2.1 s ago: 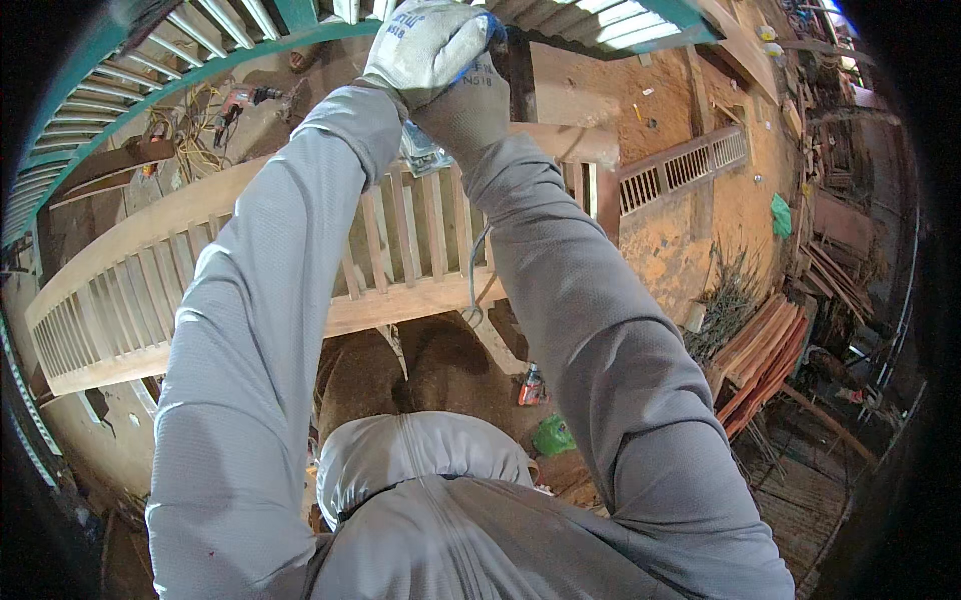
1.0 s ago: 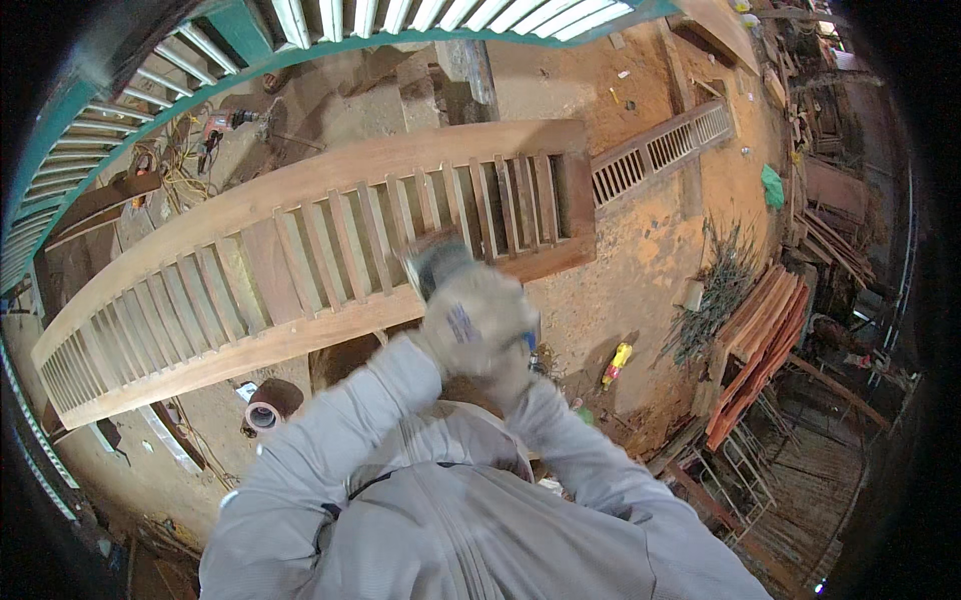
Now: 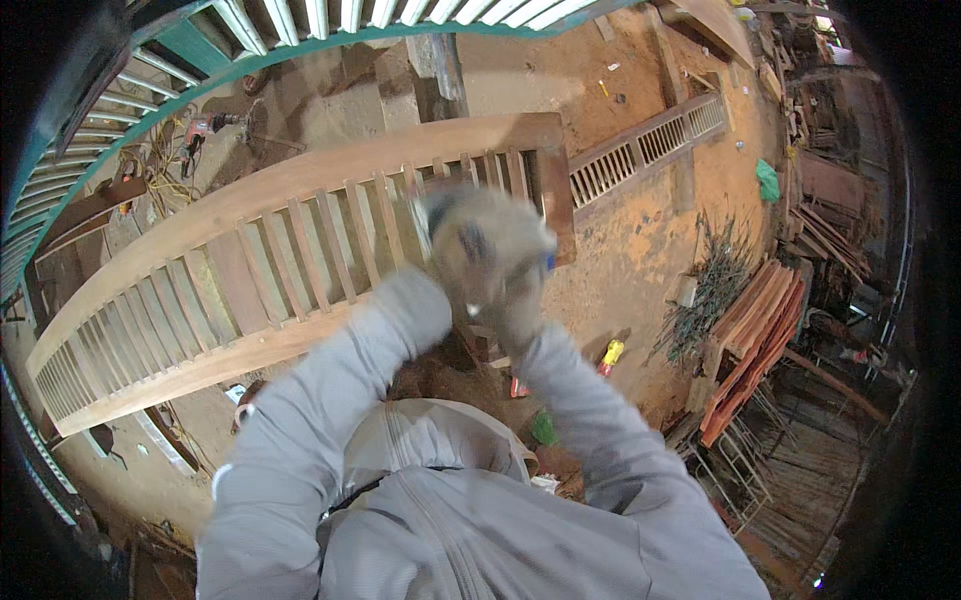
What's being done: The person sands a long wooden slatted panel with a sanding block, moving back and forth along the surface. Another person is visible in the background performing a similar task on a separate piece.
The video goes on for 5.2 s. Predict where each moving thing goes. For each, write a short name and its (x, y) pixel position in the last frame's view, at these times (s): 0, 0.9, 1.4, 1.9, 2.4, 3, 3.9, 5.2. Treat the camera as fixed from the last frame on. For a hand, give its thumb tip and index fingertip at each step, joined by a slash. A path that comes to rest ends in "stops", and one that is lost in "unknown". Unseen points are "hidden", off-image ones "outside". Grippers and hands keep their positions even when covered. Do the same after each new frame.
blue handheld electric sander: (453, 232) (439, 180) (456, 183) (453, 214) (428, 247) (467, 267) (424, 319) (425, 308)
left hand: (533, 271)/(554, 247) (511, 148)/(523, 125) (521, 153)/(532, 127) (521, 189)/(524, 160) (494, 247)/(508, 215) (567, 294)/(553, 266) (453, 344)/(433, 311) (436, 330)/(420, 295)
right hand: (466, 273)/(488, 235) (417, 171)/(455, 125) (419, 174)/(447, 132) (423, 197)/(459, 143) (414, 244)/(433, 205) (513, 305)/(509, 281) (423, 377)/(405, 353) (404, 365)/(382, 336)

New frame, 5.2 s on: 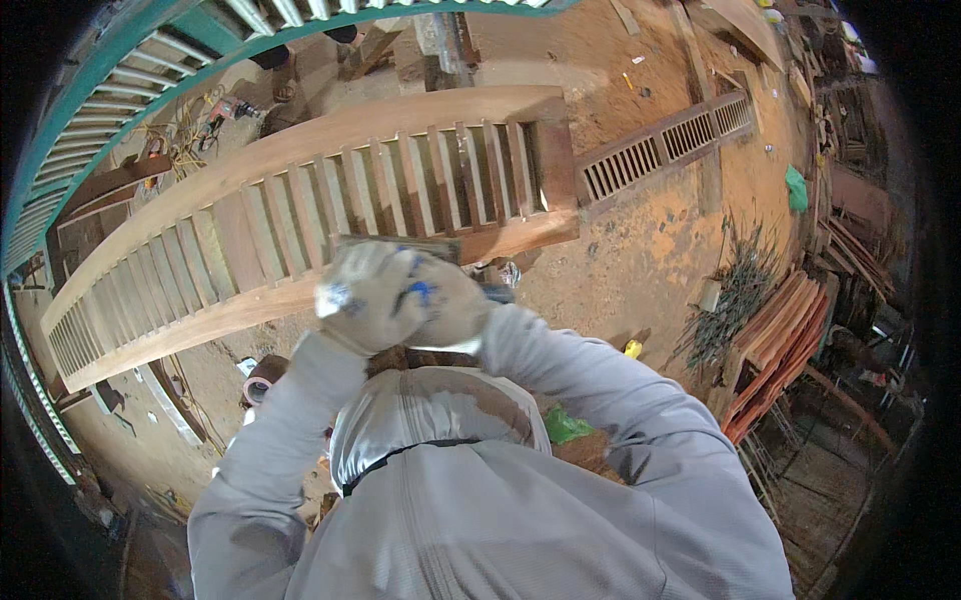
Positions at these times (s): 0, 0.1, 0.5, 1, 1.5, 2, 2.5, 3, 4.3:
blue handheld electric sander: (411, 270) (460, 260) (501, 232) (289, 289) (435, 247) (563, 240) (393, 279) (415, 286) (283, 321)
left hand: (419, 292)/(407, 257) (503, 278)/(488, 248) (596, 248)/(581, 226) (244, 303)/(245, 277) (429, 226)/(427, 203) (619, 224)/(614, 204) (368, 273)/(372, 252) (409, 294)/(403, 268) (246, 353)/(249, 330)
right hand: (387, 326)/(369, 296) (457, 311)/(449, 278) (532, 277)/(530, 253) (261, 337)/(252, 318) (390, 264)/(385, 242) (549, 243)/(556, 211) (330, 303)/(326, 287) (374, 324)/(368, 296) (266, 375)/(256, 352)

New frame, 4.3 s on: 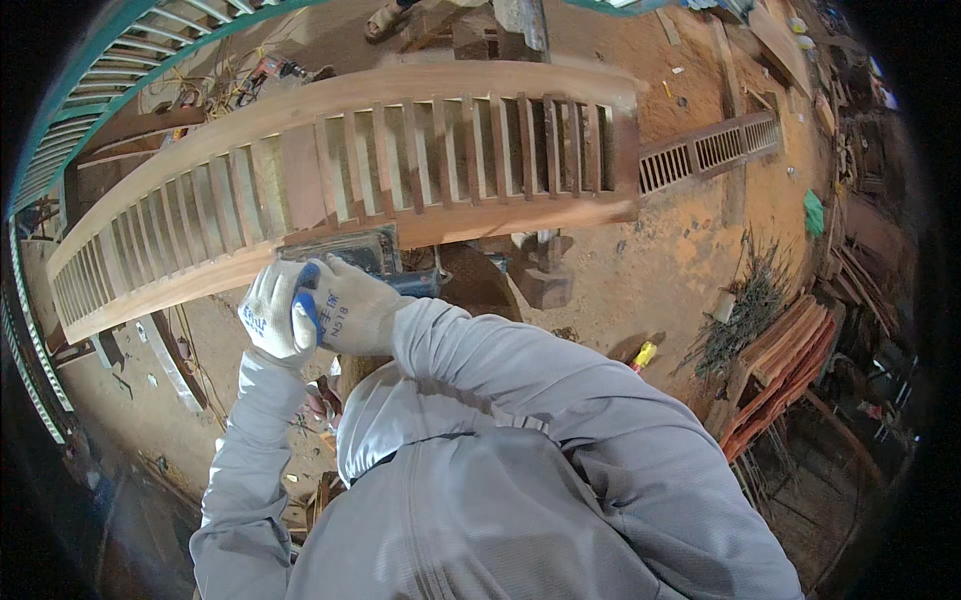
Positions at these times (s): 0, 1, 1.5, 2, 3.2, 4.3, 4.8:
blue handheld electric sander: (345, 265) (645, 185) (629, 227) (635, 116) (636, 134) (642, 111) (638, 96)
left hand: (307, 291)/(308, 269) (701, 179)/(690, 167) (677, 263)/(673, 249) (694, 80)/(692, 68) (708, 138)/(697, 127) (713, 110)/(698, 108) (691, 63)/(685, 58)
right hand: (314, 326)/(304, 300) (619, 185)/(640, 163) (596, 250)/(624, 223) (620, 76)/(632, 74) (626, 156)/(651, 124) (638, 125)/(659, 107) (624, 74)/(646, 62)

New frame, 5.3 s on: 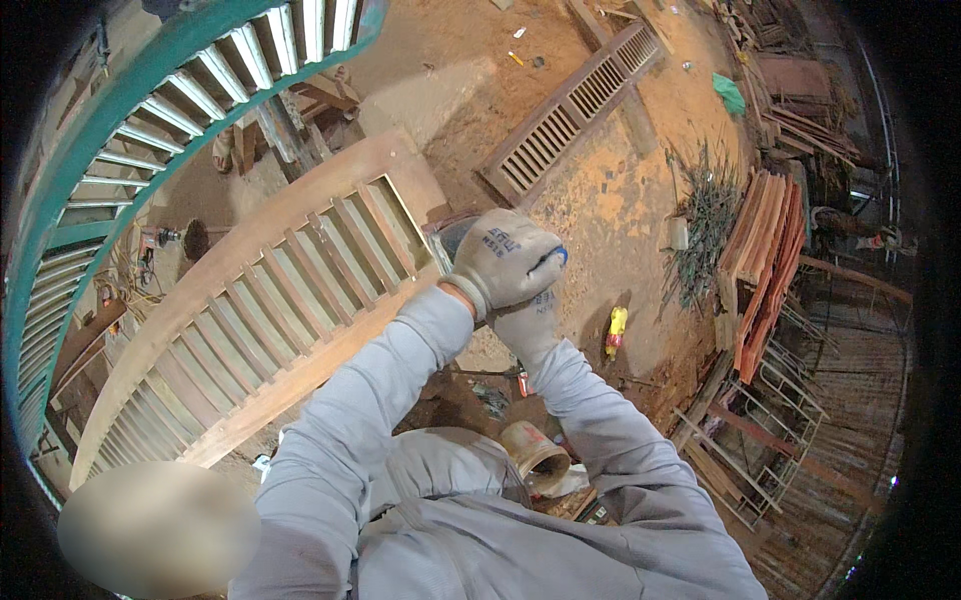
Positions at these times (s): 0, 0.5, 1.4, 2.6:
blue handheld electric sander: (470, 255) (467, 242) (412, 207) (434, 204)
left hand: (555, 262)/(549, 249) (554, 224)/(542, 219) (430, 116)/(425, 106) (494, 144)/(493, 130)
right hand: (475, 295)/(492, 253) (465, 254)/(490, 214) (381, 177)/(398, 133) (439, 211)/(456, 153)

